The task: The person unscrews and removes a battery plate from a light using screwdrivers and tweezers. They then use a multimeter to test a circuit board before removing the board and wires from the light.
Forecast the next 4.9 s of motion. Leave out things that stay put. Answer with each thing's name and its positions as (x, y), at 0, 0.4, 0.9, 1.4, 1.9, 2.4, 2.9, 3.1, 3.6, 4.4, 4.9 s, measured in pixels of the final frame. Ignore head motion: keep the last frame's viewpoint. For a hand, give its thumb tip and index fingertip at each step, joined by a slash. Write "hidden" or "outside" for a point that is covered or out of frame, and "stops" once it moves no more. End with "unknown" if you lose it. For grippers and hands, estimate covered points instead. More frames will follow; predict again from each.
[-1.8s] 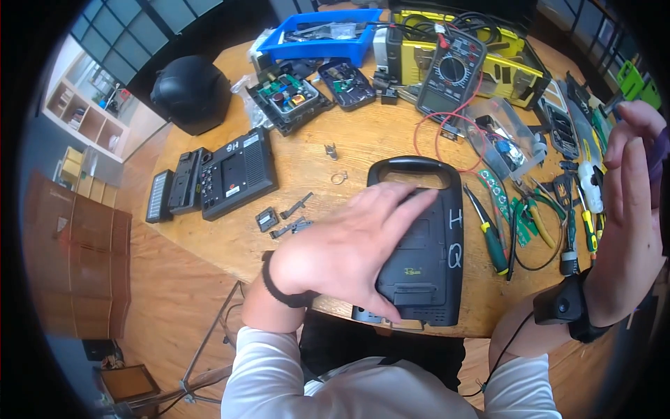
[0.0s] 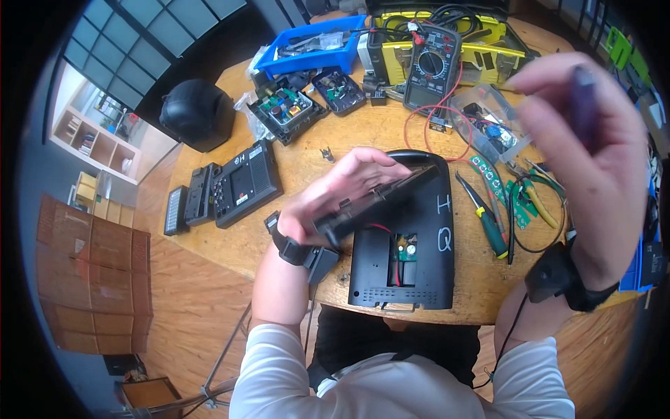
black battery plate with red and black wires: (377, 204) (390, 215) (399, 207) (415, 185) (413, 186) (403, 201) (377, 205) (397, 210) (406, 211) stops
purple screwdriver with orange collar: (583, 110) (432, 131) (433, 125) (466, 129) (468, 136) (464, 94) (465, 97) (417, 111) (397, 112) (391, 118) (390, 127)
left hand: (289, 235)/(393, 153) (372, 284)/(397, 156) (377, 270)/(400, 146) (362, 230)/(393, 170) (364, 217)/(390, 159) (359, 168)/(386, 153) (345, 146)/(373, 135) (374, 156)/(390, 156) (380, 164)/(393, 154) stops
right hand: (531, 110)/(524, 90) (412, 151)/(421, 120) (411, 144)/(410, 126) (447, 147)/(469, 144) (446, 155)/(471, 154) (450, 102)/(439, 72) (473, 99)/(462, 54) (422, 101)/(409, 55) (394, 103)/(389, 82) (389, 112)/(380, 90) (380, 99)/(378, 93)

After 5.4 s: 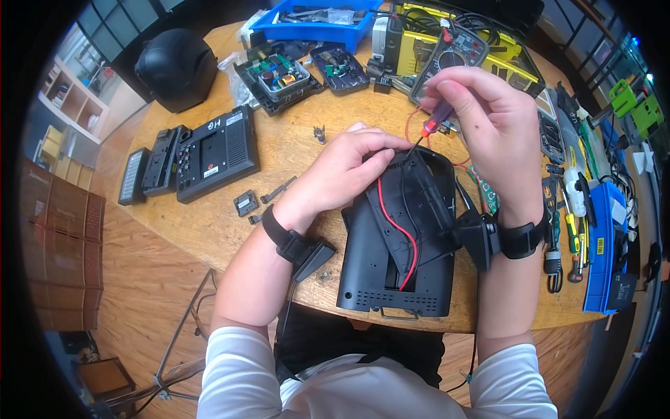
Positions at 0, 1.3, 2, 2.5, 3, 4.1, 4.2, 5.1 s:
purple screwdriver with orange collar: (435, 118) (427, 122) (471, 103) (482, 231) hidden hidden hidden hidden
green and yellow screwdriver: (467, 200) (467, 200) (467, 200) (467, 200) (485, 244) (458, 96) (454, 98) (437, 106)
left hand: (393, 156)/(407, 146) (399, 165)/(410, 149) (401, 168)/(412, 154) (402, 166)/(415, 152) (401, 163)/(413, 151) (403, 172)/(417, 148) stops
right hand: (441, 84)/(430, 79) (468, 60)/(450, 73) (509, 66)/(484, 48) (487, 214)/(489, 212) (478, 255)/(490, 232) (489, 59)/(474, 50) (488, 60)/(471, 51) (468, 71)/(464, 46)

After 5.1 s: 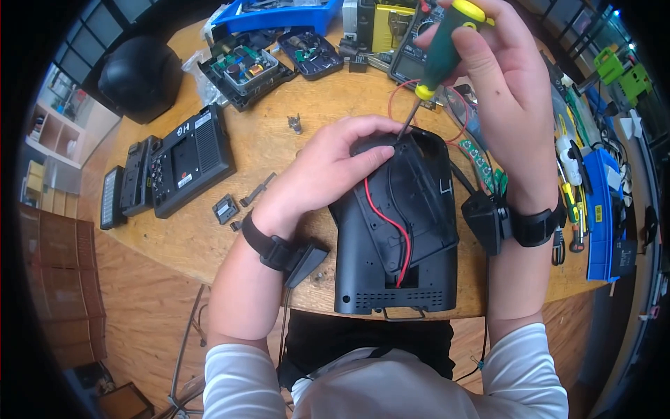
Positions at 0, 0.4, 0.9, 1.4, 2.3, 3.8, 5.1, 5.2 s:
right hand: (461, 35)/(453, 8) (432, 31)/(443, 4) (457, 16)/(473, 16) (416, 20)/outside (463, 17)/outside (441, 18)/outside (443, 25)/outside (440, 23)/outside

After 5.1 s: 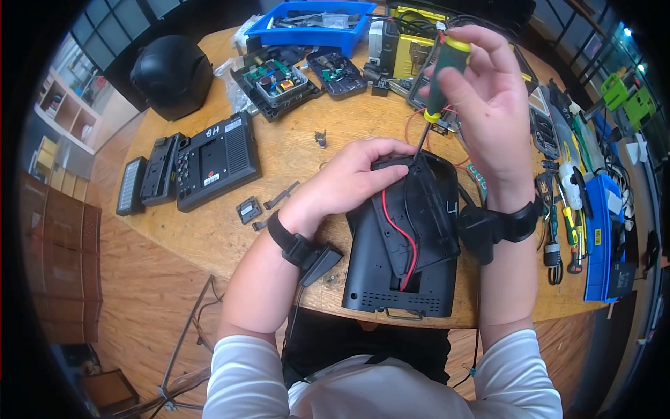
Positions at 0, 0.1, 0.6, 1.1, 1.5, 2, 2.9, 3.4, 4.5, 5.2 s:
green and yellow screwdriver: (438, 101) (436, 102) (437, 96) (433, 100) (438, 97) (442, 98) (443, 95) (454, 101) (474, 88) (463, 82)
right hand: (455, 67)/(447, 32) (453, 65)/(449, 31) (447, 66)/(445, 26) (437, 72)/(442, 29) (445, 66)/(453, 28) (442, 76)/(453, 29) (457, 66)/(454, 27) (436, 82)/(449, 45) (501, 54)/(486, 14) (504, 50)/(494, 20)

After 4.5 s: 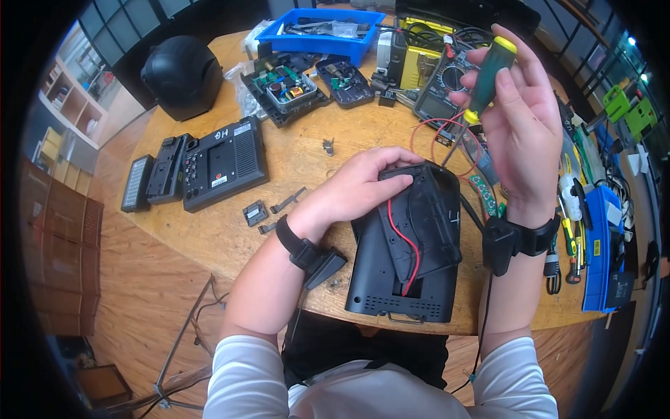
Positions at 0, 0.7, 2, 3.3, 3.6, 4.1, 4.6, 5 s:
green and yellow screwdriver: (478, 103) (468, 97) (609, 125) (630, 151) (574, 121) (409, 124) stops
left hand: (409, 180)/(420, 162) (407, 173)/(405, 159) (417, 198)/(414, 192) (303, 179)/(303, 164) (354, 148)/(354, 137) (387, 162)/(401, 162) (389, 163)/(403, 171) (389, 164)/(402, 170)
right hand: (505, 71)/(492, 31) (508, 67)/(499, 37) (647, 118)/(640, 86) unknown

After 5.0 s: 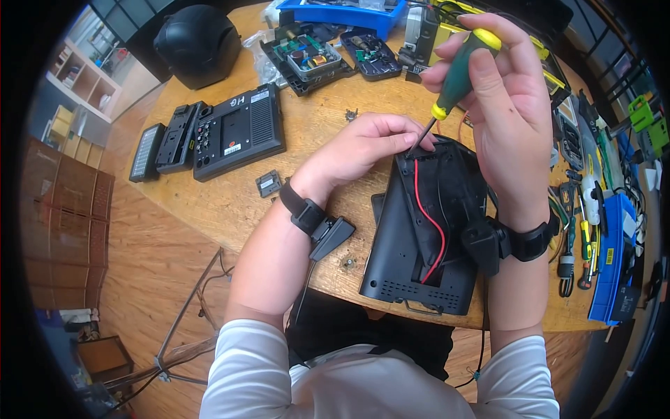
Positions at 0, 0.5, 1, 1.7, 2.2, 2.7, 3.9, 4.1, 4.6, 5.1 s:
green and yellow screwdriver: (449, 97) (436, 105) (437, 103) (432, 104) (441, 104) (444, 106) (441, 96) (440, 102) (438, 101) (440, 95)
right hand: (484, 53)/(462, 19) (425, 55)/(424, 17) (453, 64)/(445, 18) (430, 92)/(453, 40) (461, 70)/(478, 30) (466, 73)/(482, 33) (459, 69)/(466, 20) (456, 66)/(475, 20) (451, 76)/(460, 22) (448, 71)/(456, 17)

